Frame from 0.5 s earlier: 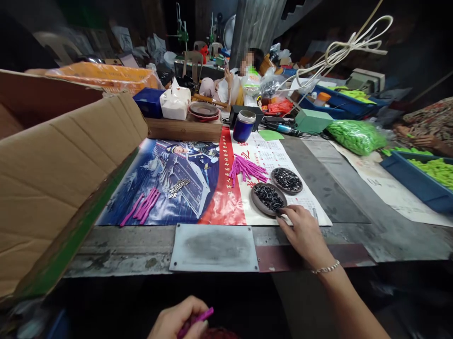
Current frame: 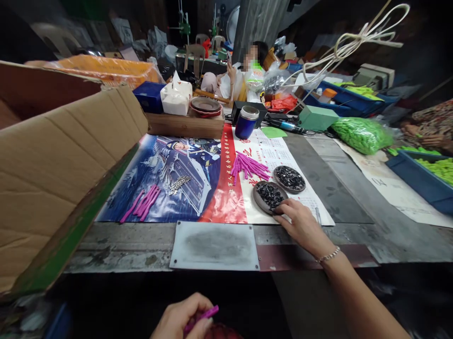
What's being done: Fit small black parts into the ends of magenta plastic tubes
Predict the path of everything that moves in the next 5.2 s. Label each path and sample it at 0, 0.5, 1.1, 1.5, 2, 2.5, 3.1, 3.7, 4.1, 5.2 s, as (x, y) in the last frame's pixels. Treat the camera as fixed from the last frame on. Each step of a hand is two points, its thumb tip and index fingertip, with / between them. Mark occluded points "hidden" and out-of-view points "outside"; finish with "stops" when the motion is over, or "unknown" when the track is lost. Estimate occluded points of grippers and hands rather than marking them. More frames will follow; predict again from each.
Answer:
magenta plastic tube: hidden (205, 311) (200, 290) (200, 296) (207, 306) (224, 319) (221, 328) (219, 326) (214, 322) (200, 310)
small black part: hidden hidden (220, 286) (217, 297) hidden hidden hidden hidden hidden hidden
right hand: (276, 213)/(274, 215) (274, 220)/(275, 223) (223, 286)/(226, 300) (220, 295)/(224, 310) (233, 316)/(218, 313) (242, 303)/(235, 310) (227, 319)/(224, 335) (224, 328)/(220, 326) (222, 320)/(228, 337) (213, 294)/(212, 306)

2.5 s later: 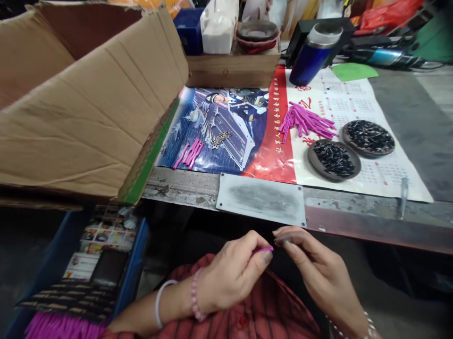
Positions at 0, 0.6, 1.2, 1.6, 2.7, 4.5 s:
magenta plastic tube: (265, 250) (262, 255) (261, 253) (256, 249) (242, 239) (208, 225)
left hand: (270, 253)/(271, 259) (262, 260)/(255, 261) (257, 252)/(250, 258) (256, 251)/(256, 251) (245, 237)/(244, 242) (204, 223)/(213, 230)
right hand: (285, 242)/(277, 246) (268, 250)/(265, 259) (265, 255)/(261, 253) (263, 250)/(268, 262) (255, 230)/(253, 239) (220, 175)/(221, 182)

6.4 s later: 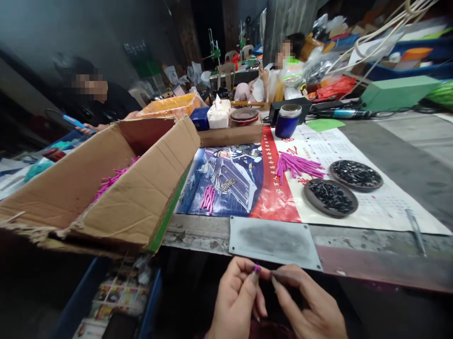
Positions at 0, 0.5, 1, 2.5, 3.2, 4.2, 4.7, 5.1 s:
magenta plastic tube: (256, 270) (259, 268) (266, 273) (283, 276) (280, 276) (236, 234) (245, 231) (274, 242)
left hand: (258, 267)/(260, 274) (261, 264)/(264, 272) (266, 275)/(265, 276) (275, 287)/(284, 297) (273, 283)/(279, 289) (228, 235)/(236, 239) (243, 232)/(254, 238) (267, 239)/(276, 246)
right hand: (274, 279)/(270, 283) (279, 277)/(274, 274) (273, 275)/(269, 275) (289, 274)/(282, 287) (282, 263)/(292, 279) (329, 245)/(332, 239) (329, 247)/(324, 242) (316, 257)/(312, 252)

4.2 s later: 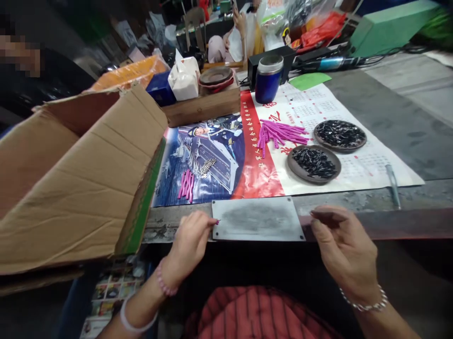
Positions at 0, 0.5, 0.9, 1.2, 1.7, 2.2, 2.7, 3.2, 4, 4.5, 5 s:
magenta plastic tube: (216, 222) (225, 217) (255, 223) (260, 245) hidden hidden hidden (260, 268) (241, 253) (176, 181) hidden
left hand: (207, 225)/(217, 227) (224, 218)/(235, 223) (248, 222)/(257, 227) (259, 247)/(257, 245) (254, 264)/(261, 258) (253, 269)/(262, 269) (253, 271)/(262, 270) (257, 275)/(266, 266) (233, 257)/(241, 253) (178, 175)/(177, 174) (238, 156)/(242, 150)
right hand: (309, 219)/(313, 211) (309, 220)/(305, 217) (296, 234)/(293, 231) (262, 248)/(259, 249) (258, 251)/(260, 269) (260, 257)/(262, 262) (259, 257)/(263, 254) (279, 245)/(265, 251) (263, 246)/(266, 260) (292, 207)/(291, 207) (290, 207)/(287, 209)

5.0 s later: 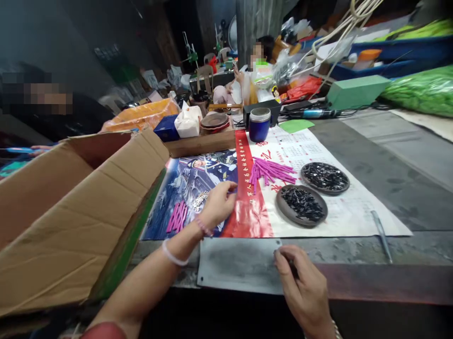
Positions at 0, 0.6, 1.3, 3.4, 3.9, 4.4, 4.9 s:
magenta plastic tube: hidden hidden (258, 279) outside outside (237, 330) (243, 317)
left hand: (231, 193)/(236, 187) (247, 175)/(242, 170) (240, 294)/(259, 279) unknown
right hand: (278, 254)/(276, 256) (278, 251)/(274, 256) (268, 269)/(266, 263) (244, 320)/(250, 329) (241, 315)/(246, 325) (255, 312)/(254, 320) (301, 232)/(299, 227)

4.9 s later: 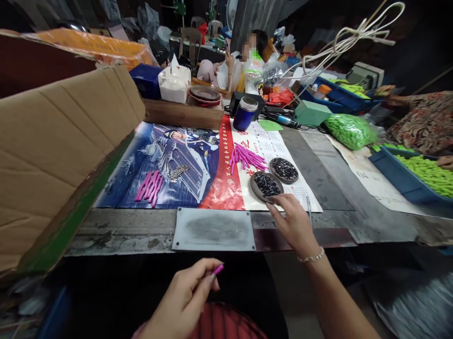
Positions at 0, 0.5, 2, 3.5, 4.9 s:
left hand: (215, 271)/(225, 268) (217, 278)/(227, 279) (216, 308)/(221, 305) (210, 302)/(217, 293) unknown
right hand: (269, 205)/(266, 202) (265, 200)/(263, 199) (223, 294)/(233, 305) (219, 286)/(233, 302) (180, 201)/(181, 205)

